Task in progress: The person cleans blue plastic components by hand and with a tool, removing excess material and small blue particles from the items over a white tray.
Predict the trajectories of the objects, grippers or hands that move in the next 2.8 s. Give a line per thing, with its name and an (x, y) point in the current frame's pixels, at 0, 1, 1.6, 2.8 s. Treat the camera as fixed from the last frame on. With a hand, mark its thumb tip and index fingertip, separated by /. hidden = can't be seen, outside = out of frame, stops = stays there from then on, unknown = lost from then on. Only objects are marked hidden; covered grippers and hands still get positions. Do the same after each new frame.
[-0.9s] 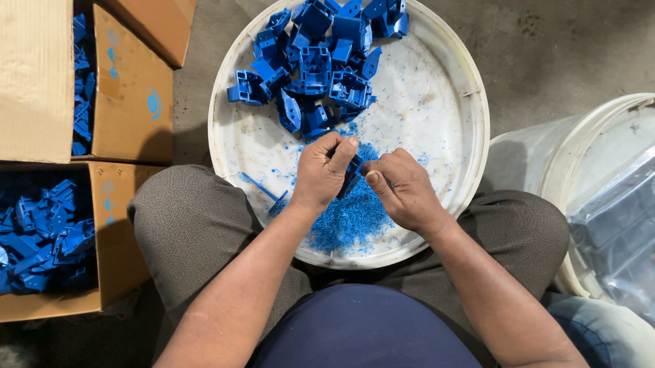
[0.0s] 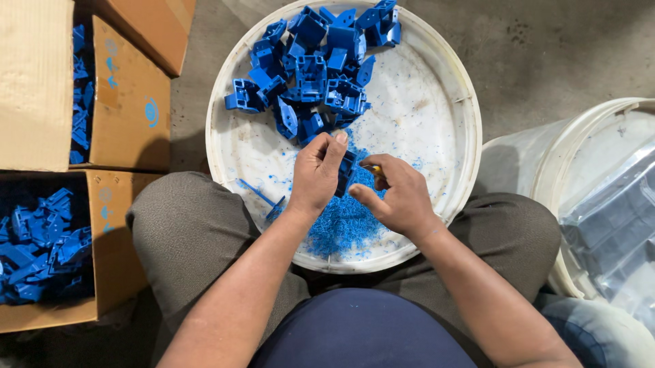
small yellow-handled trimming tool: (372, 169) (370, 165) (361, 168) (360, 184)
left hand: (343, 138)/(337, 163) (346, 135)/(342, 156) stops
right hand: (356, 182)/(366, 164) (340, 200)/(367, 169) (334, 209)/(364, 170) (331, 200)/(367, 190)

